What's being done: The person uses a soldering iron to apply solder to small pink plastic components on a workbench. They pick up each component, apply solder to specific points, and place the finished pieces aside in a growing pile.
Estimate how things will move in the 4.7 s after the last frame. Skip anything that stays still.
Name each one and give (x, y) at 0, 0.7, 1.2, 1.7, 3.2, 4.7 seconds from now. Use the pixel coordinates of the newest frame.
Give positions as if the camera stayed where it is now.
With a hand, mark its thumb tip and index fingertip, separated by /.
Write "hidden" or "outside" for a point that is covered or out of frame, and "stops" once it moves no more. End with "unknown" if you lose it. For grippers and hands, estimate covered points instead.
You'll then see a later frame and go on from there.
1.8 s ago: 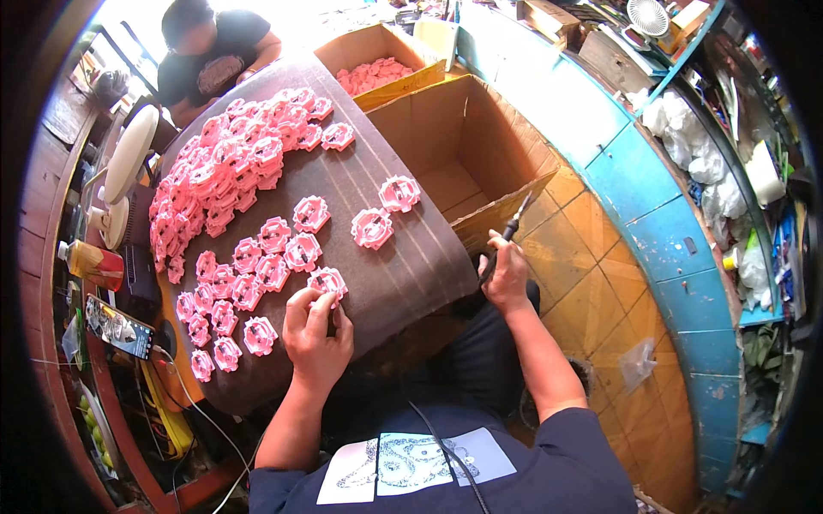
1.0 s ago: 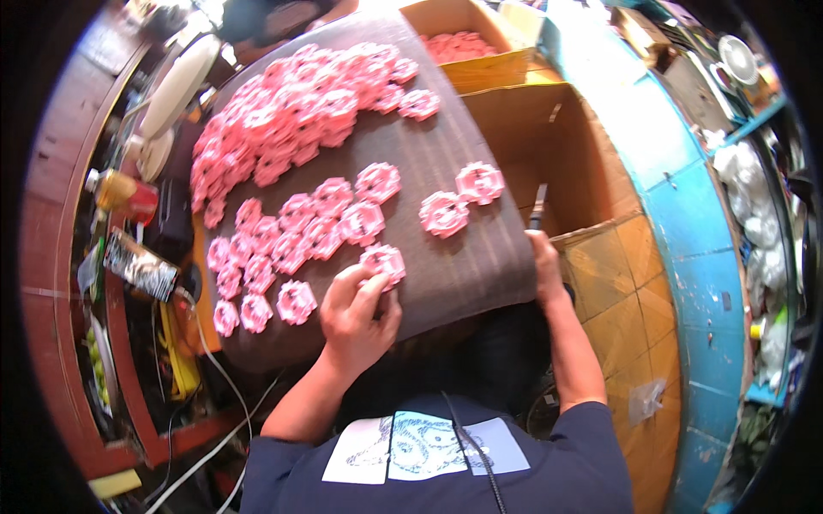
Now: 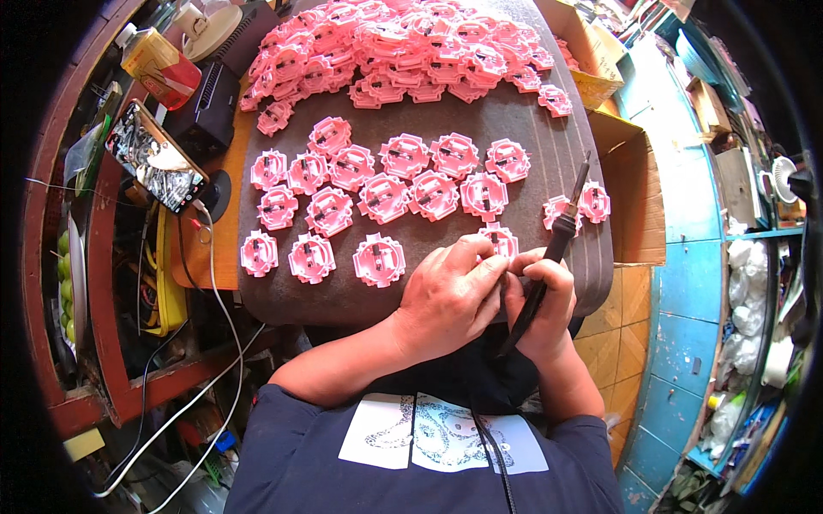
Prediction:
black soldering iron: (559, 238) (556, 258) (564, 258) (568, 313) (557, 315) (646, 251)
pink plastic component: (498, 243) (496, 245) (494, 248) (491, 251) (490, 249) (535, 221)
pink plastic component: (484, 195) (484, 195) (484, 195) (484, 195) (484, 195) (581, 256)
left hand: (495, 287)/(511, 257) (494, 277)/(499, 259) (488, 276)/(496, 261) (481, 276)/(493, 263) (475, 279)/(494, 261) (525, 248)/(534, 234)
right hand: (506, 273)/(527, 267) (502, 283)/(520, 284) (508, 291)/(528, 281) (564, 364)/(580, 321) (556, 350)/(568, 323) (580, 284)/(615, 276)

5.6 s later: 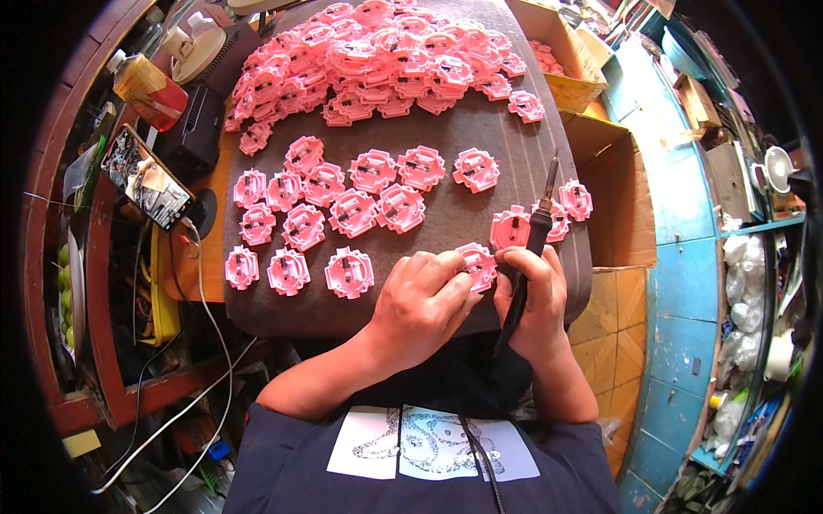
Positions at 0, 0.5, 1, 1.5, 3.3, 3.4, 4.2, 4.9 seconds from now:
black soldering iron: (539, 229) (534, 234) (526, 240) (519, 244) (551, 316) (545, 321) (526, 326) (518, 327)
left hand: (473, 297)/(469, 279) (471, 285)/(479, 260) (449, 290)/(464, 270) (453, 287)/(465, 269) stops
right hand: (501, 275)/(508, 253) (497, 275)/(502, 258) (489, 288)/(492, 273) (478, 288)/(483, 272) (547, 375)/(561, 321) (545, 372)/(556, 327) (528, 364)/(535, 334) (523, 358)/(529, 336)

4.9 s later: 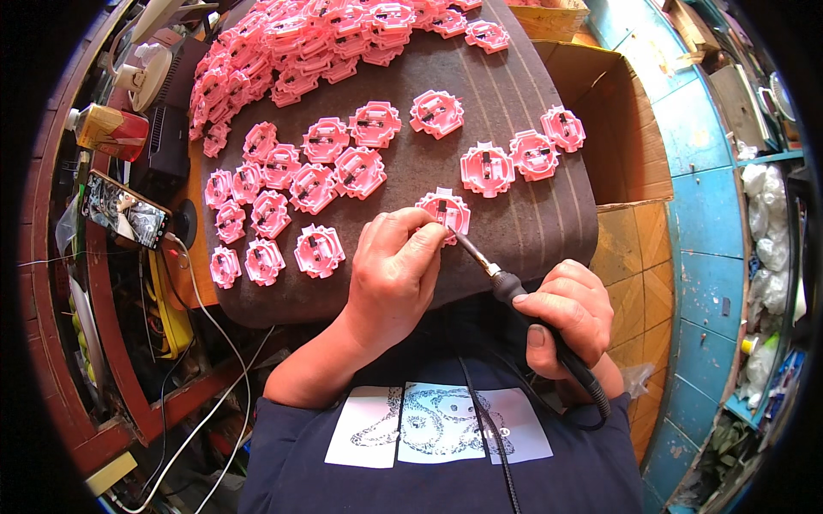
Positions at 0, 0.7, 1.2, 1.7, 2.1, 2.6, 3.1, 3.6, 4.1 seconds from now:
black soldering iron: (508, 288) (522, 284) (551, 145) (430, 61) (536, 60) (609, 182) (541, 198) (532, 203) (513, 204)
pink plastic component: (442, 215) (443, 216) (444, 216) (444, 215) (448, 216) (444, 217) (464, 166) stops
pink plastic component: (436, 113) (436, 113) (436, 113) (428, 110) (498, 117) (550, 223) (476, 243) (454, 231) (452, 227)
left hand: (433, 243)/(440, 230) (434, 241)/(441, 228) (434, 241)/(441, 226) (433, 242)/(442, 226) (439, 243)/(446, 228) (436, 246)/(443, 231) (419, 247)/(429, 219) (460, 267)/(450, 243) (447, 259)/(444, 239)
right hand: (520, 323)/(520, 298) (532, 325)/(538, 292) (527, 197)/(524, 168) (463, 111)/(418, 78) (506, 141)/(508, 83) (534, 253)/(580, 206) (457, 273)/(498, 224) (477, 257)/(490, 229) (472, 252)/(474, 239)

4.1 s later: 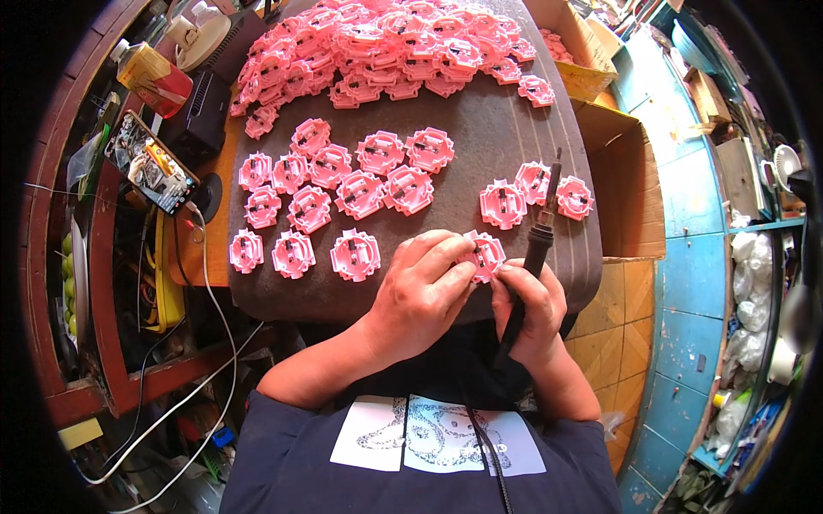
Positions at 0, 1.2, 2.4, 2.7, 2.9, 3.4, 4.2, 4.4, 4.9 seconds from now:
black soldering iron: (539, 244) (530, 258) (528, 326) (526, 326) (529, 326) (569, 224) (454, 105) (483, 94) (640, 196)
pink plastic component: (482, 256) (479, 250) (479, 253) (478, 252) (478, 252) (478, 252) (481, 252) (481, 251) (512, 225)
pink plastic component: (430, 149) (430, 149) (430, 149) (430, 149) (430, 149) (430, 149) (430, 148) (455, 147) (559, 216)
left hand: (468, 284)/(473, 265) (475, 276)/(479, 262) (471, 274)/(476, 267) (470, 275)/(477, 268) (470, 275)/(477, 268) (472, 278)/(477, 267) (472, 283)/(486, 263) (475, 281)/(481, 266) (503, 249)/(510, 232)
right hand: (494, 281)/(503, 269) (485, 294)/(494, 280) (524, 372)/(531, 335) (524, 370)/(531, 336) (524, 371)/(531, 334) (552, 264)/(554, 237) (466, 156)/(442, 125) (483, 147)/(466, 112) (583, 237)/(614, 215)

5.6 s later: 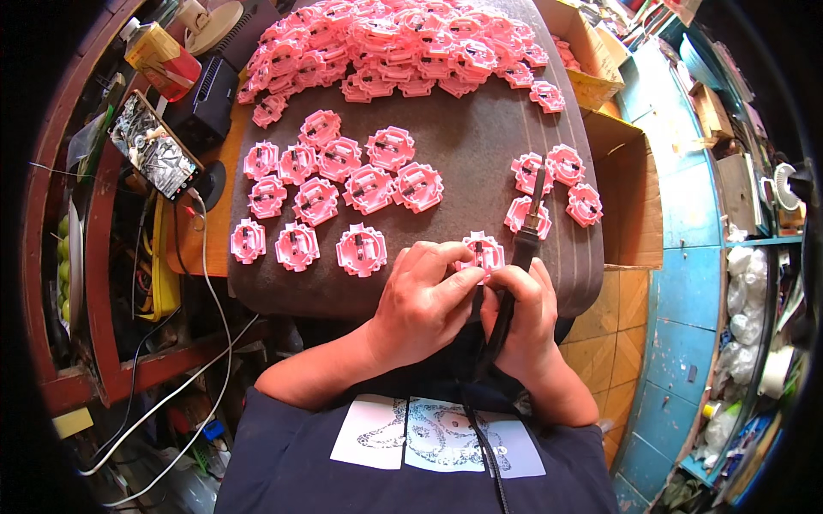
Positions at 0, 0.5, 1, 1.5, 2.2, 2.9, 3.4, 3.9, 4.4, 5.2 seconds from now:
black soldering iron: (523, 249) (544, 247) (521, 262) (547, 297) (525, 330) (540, 326) (520, 151) (435, 120) (595, 194) (539, 249)
pink plastic component: (481, 254) (479, 255) (478, 252) (477, 255) (476, 255) (477, 255) (478, 254) (481, 255) (480, 255) (506, 222)
pink plastic component: (418, 186) (418, 186) (418, 186) (418, 186) (418, 186) (418, 186) (418, 186) (420, 185) (521, 171) (473, 252)
right hand: (487, 294)/(495, 270) (498, 284)/(514, 266) (477, 301)/(486, 281) (528, 361)/(552, 305) (524, 362)/(531, 335) (536, 359)/(544, 332) (508, 216)/(491, 176) (450, 178)/(421, 148) (553, 185)/(567, 151) (493, 279)/(497, 260)

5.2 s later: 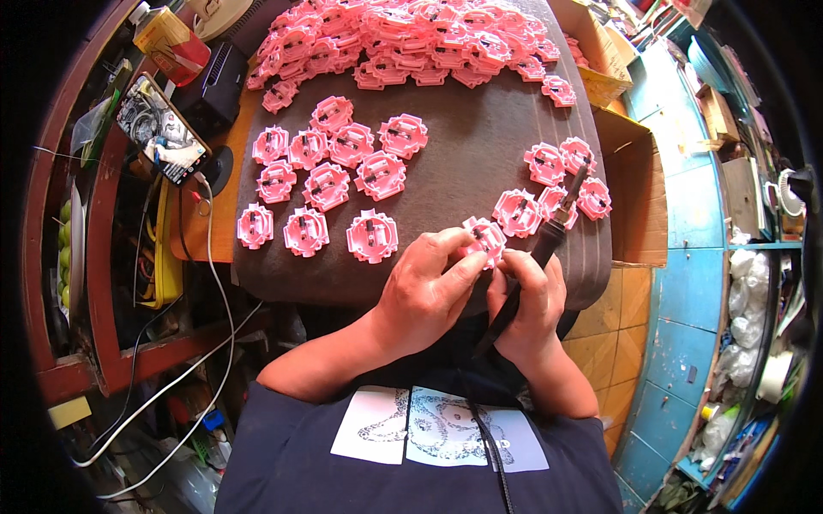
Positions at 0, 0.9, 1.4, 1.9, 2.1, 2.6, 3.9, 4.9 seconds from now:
black soldering iron: (549, 239) (538, 229) (615, 286) (611, 305) (606, 307) (491, 320) (528, 308) (531, 305)
thin solder wire: hidden hidden hidden hidden hidden (415, 388) (469, 347) hidden
left hand: (466, 270)/(489, 250) (470, 272)/(476, 254) (368, 345)/(362, 342) (334, 307)/(335, 297) (328, 304)/(330, 295) (393, 386)/(392, 382) (459, 361)/(466, 341) (449, 276)/(455, 269)
right hand: (502, 269)/(508, 249) (488, 269)/(503, 242) (567, 322)/(596, 292) (572, 339)/(593, 314) (562, 342)/(586, 320) (440, 388)/(452, 359) (468, 363)/(483, 339) (530, 342)/(540, 307)

